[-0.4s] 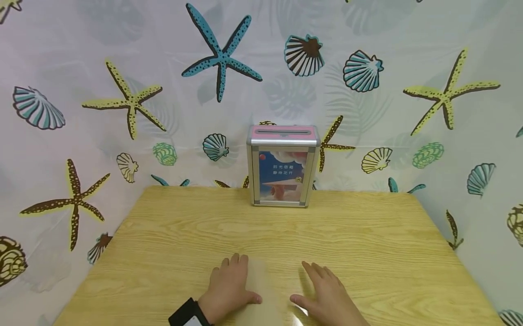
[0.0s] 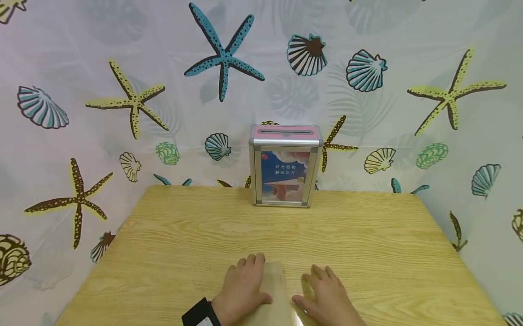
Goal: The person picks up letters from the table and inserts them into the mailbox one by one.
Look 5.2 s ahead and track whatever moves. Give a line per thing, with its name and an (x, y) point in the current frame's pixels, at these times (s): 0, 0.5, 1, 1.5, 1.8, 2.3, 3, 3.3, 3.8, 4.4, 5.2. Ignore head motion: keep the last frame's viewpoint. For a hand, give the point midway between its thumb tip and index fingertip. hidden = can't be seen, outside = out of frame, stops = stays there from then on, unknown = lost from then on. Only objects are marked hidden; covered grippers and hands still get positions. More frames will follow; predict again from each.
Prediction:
brown paper envelope: (265, 300) (264, 299) (265, 301) (267, 299) (271, 287) (276, 267) (293, 234) (294, 239) (286, 198) (293, 115) (287, 118)
left hand: (268, 276) (265, 274) (264, 273) (266, 267) (265, 247) (258, 215) (286, 252) (280, 263) (273, 206) (275, 128) (274, 126)
right hand: (297, 282) (290, 292) (290, 293) (290, 294) (294, 296) (302, 276) (314, 253) (312, 252) (307, 206) (315, 118) (304, 123)

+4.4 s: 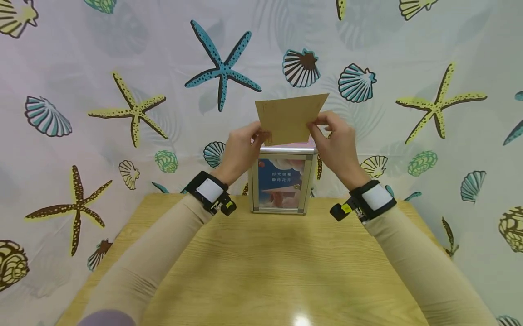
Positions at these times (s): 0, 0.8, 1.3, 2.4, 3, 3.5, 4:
brown paper envelope: (288, 123) (283, 127) (285, 124) (284, 127) (283, 134) hidden hidden
left hand: (271, 135) (271, 133) (268, 135) (270, 122) (267, 123) (273, 142) (266, 188)
right hand: (309, 126) (299, 131) (302, 125) (305, 121) (302, 126) (301, 141) (320, 182)

